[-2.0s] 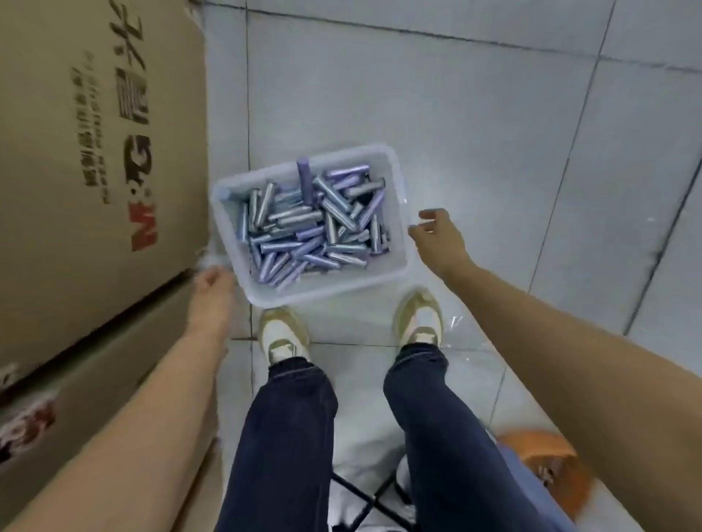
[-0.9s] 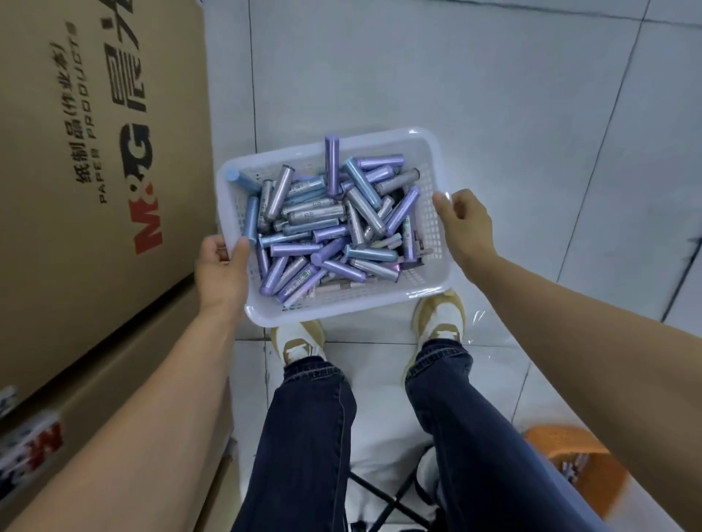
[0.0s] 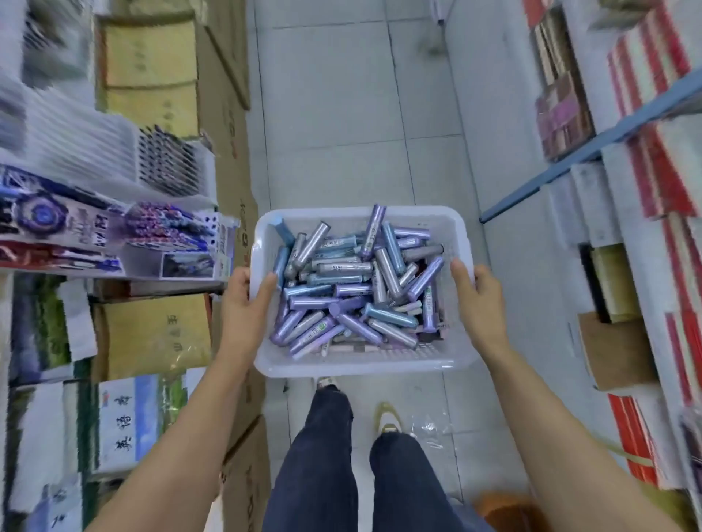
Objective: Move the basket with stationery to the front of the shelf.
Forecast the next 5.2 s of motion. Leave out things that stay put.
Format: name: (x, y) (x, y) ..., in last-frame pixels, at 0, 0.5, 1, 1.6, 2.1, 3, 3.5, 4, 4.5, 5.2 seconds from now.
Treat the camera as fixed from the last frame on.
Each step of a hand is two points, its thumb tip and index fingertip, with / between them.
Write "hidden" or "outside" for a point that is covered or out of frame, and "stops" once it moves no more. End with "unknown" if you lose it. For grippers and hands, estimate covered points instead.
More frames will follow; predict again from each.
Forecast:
white plastic basket of tubes: (364, 291) (305, 90) outside outside outside outside outside outside outside outside
left hand: (272, 274)/(265, 283) (199, 53)/(194, 74) outside outside outside outside outside outside outside outside
right hand: (455, 262)/(464, 286) (402, 57)/(415, 86) outside outside outside outside outside outside outside outside

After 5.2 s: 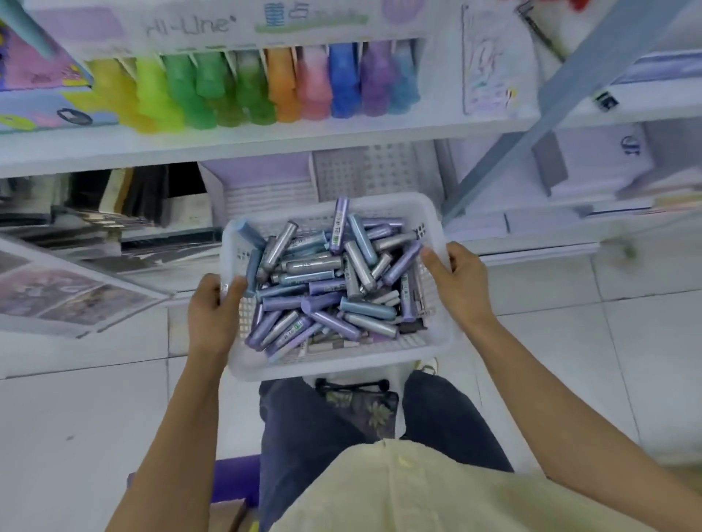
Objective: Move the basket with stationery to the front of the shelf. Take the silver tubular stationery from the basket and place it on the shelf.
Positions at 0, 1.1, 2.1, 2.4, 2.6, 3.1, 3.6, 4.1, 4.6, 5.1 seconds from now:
white plastic basket of tubes: (338, 287) (353, 310) (347, 305) (347, 305) (347, 305) (347, 305) (347, 305) (347, 305) hidden hidden
silver tube: hidden hidden hidden hidden hidden (352, 293) (351, 267) (372, 247) (394, 203) (370, 149)
silver tube: hidden hidden hidden hidden hidden (330, 286) (320, 268) (330, 249) (333, 210) (323, 202)
light blue tube: hidden hidden hidden hidden hidden (340, 284) (335, 268) (350, 254) (351, 218) (342, 209)
light blue tube: hidden hidden hidden hidden hidden (334, 285) (326, 266) (339, 250) (343, 213) (332, 205)
left hand: (241, 280)/(232, 299) (310, 304)/(307, 312) (341, 299)/(339, 290) (338, 301)/(333, 297) (339, 294)/(334, 297) (346, 285)/(343, 289) (337, 264)/(337, 265) (354, 253)/(350, 245) (360, 217)/(352, 206) (353, 203)/(349, 202)
right hand: (425, 249)/(436, 274) (388, 296)/(394, 304) (347, 301)/(358, 286) (353, 297)/(355, 294) (357, 292)/(359, 291) (342, 293)/(345, 289) (347, 268)/(347, 264) (375, 246)/(371, 240) (393, 199)/(392, 194) (369, 145)/(374, 146)

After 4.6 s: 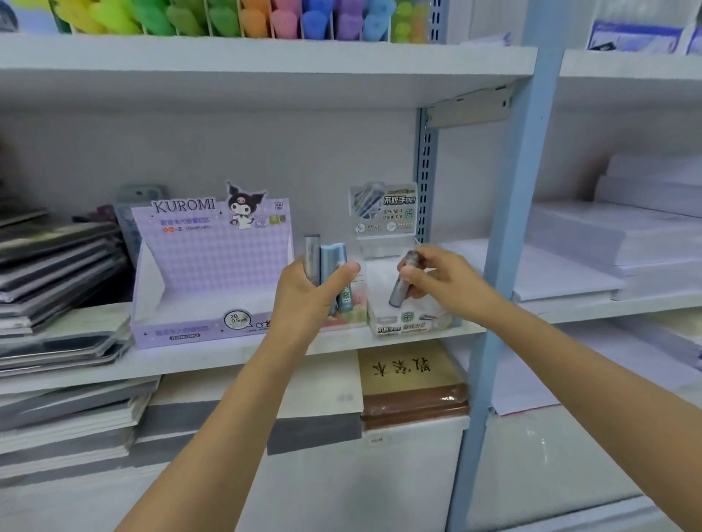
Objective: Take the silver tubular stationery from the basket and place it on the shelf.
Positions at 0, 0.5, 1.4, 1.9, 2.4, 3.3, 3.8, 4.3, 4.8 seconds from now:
silver tube: (405, 279) (364, 245) (366, 251) (365, 256) hidden hidden hidden hidden hidden
silver tube: (313, 259) (298, 246) (298, 245) (303, 248) (335, 250) (359, 250) (367, 253) (372, 252) (368, 258)
light blue tube: (341, 276) (327, 263) (326, 262) (331, 261) (355, 281) (342, 251) (347, 250) (333, 257) (333, 261)
light blue tube: (328, 265) (312, 254) (312, 254) (317, 255) (347, 261) (315, 246) (324, 246) (312, 249) (310, 254)
left hand: (355, 261)/(343, 262) (343, 247)/(337, 252) (336, 244)/(332, 245) (343, 250)/(331, 248) (377, 261)/(366, 261) (360, 237)/(348, 256) (366, 244)/(354, 252) (343, 238)/(342, 242) (349, 251)/(335, 250)
right hand: (402, 269)/(400, 267) (361, 238)/(367, 240) (361, 244)/(370, 230) (365, 248)/(363, 241) (347, 238)/(338, 237) (363, 278)/(371, 269) (366, 237)/(357, 220) (374, 242)/(371, 229) (366, 252)/(368, 244)

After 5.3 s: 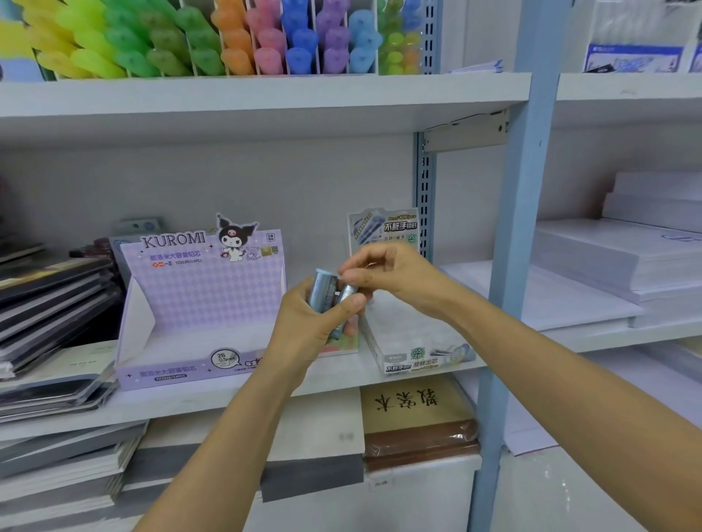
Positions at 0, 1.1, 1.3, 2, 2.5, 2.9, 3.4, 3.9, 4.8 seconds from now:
light blue tube: (344, 304) (384, 258) (385, 270) (377, 282) stops
silver tube: (331, 294) (327, 288) (327, 289) (332, 293) (355, 290) (385, 260) (375, 292) (370, 296) hidden
light blue tube: (321, 291) (314, 283) (315, 287) (316, 293) (332, 296) (323, 294) (319, 297) (324, 299) (368, 280)
left hand: (364, 295)/(351, 291) (336, 280)/(344, 269) (339, 277)/(345, 266) (343, 285)/(337, 292) (360, 292)/(360, 301) (346, 284)/(337, 305) (319, 313)/(324, 295) (329, 316)/(321, 298) (363, 281)/(361, 270)
right hand: (343, 275)/(340, 271) (391, 240)/(384, 234) (388, 251)/(382, 244) (372, 268)/(372, 263) (365, 254)/(356, 248) (400, 239)/(395, 237) (371, 275)/(367, 274) (364, 290)/(368, 286) (383, 288)/(371, 298)

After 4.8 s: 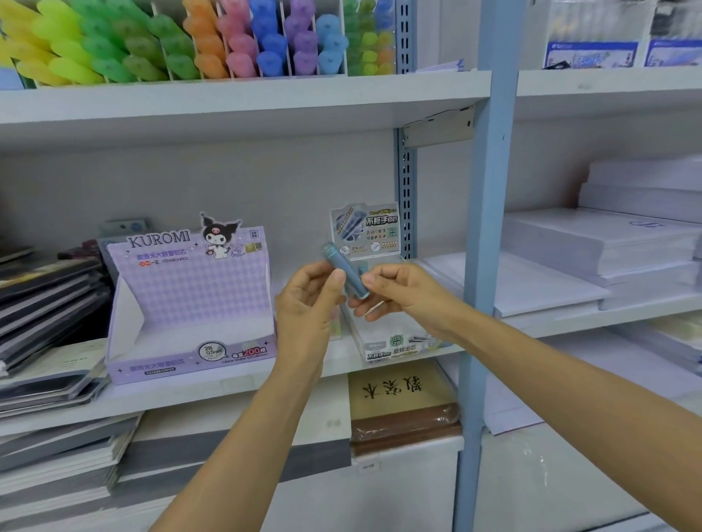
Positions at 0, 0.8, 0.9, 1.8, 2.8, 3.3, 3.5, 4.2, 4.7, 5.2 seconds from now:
light blue tube: (346, 271) (368, 274) (365, 277) (365, 283) stops
purple tube: hidden hidden hidden hidden hidden hidden hidden outside (352, 414) (393, 255)
light blue tube: hidden hidden hidden hidden hidden outside outside outside (310, 450) (331, 315)
silver tube: hidden hidden hidden hidden hidden hidden outside outside (286, 481) (310, 343)
left hand: (341, 273)/(338, 262) (380, 348)/(378, 318) (378, 348)/(377, 319) (331, 465)/(336, 454) outside outside outside outside (340, 436)/(329, 450) (348, 300)/(342, 313)
right hand: (360, 279)/(351, 289) (371, 256)/(368, 246) (364, 264)/(361, 255) (329, 440)/(335, 458) outside outside outside outside (358, 411)/(344, 387) (391, 246)/(403, 243)

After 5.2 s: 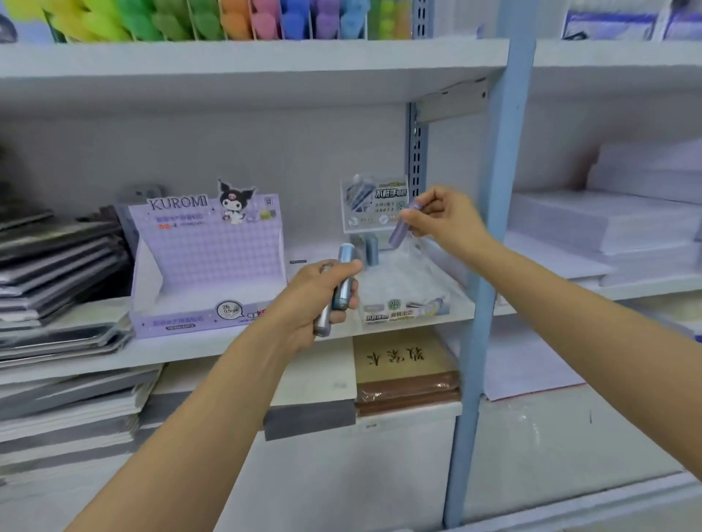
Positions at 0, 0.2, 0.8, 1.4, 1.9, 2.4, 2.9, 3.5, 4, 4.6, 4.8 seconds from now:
purple tube: (404, 224) (393, 234) (386, 238) (388, 242) (388, 249) (388, 249) (388, 249) (388, 249) hidden hidden hidden
light blue tube: (343, 276) (351, 270) (348, 273) (346, 272) (349, 267) (359, 241) (373, 269) (380, 245) (377, 254) stops
silver tube: (324, 302) (331, 296) (327, 297) (327, 297) (327, 294) (316, 284) (330, 288) (324, 292) (319, 296) (321, 293) (315, 285)
purple tube: hidden hidden hidden hidden (339, 274) (325, 265) (342, 270) (338, 269) (340, 268) (356, 250) (358, 244)
left hand: (360, 263)/(354, 275) (370, 262)/(369, 267) (365, 266)/(363, 272) (368, 268)/(367, 272) (371, 267)/(367, 269) (352, 257)/(349, 245) (367, 262)/(363, 262) (350, 249)/(359, 243) (348, 261)/(346, 265) (359, 260)/(359, 253) (346, 245)/(347, 245)
right hand: (402, 216)/(414, 212) (390, 228)/(401, 225) (380, 231)/(390, 226) (381, 226)/(390, 226) (369, 223)/(359, 221) (379, 242)/(375, 244) (358, 244)/(345, 237) (385, 230)/(381, 220) (375, 246)/(376, 241) (374, 239)/(368, 229) (376, 265)/(376, 252)

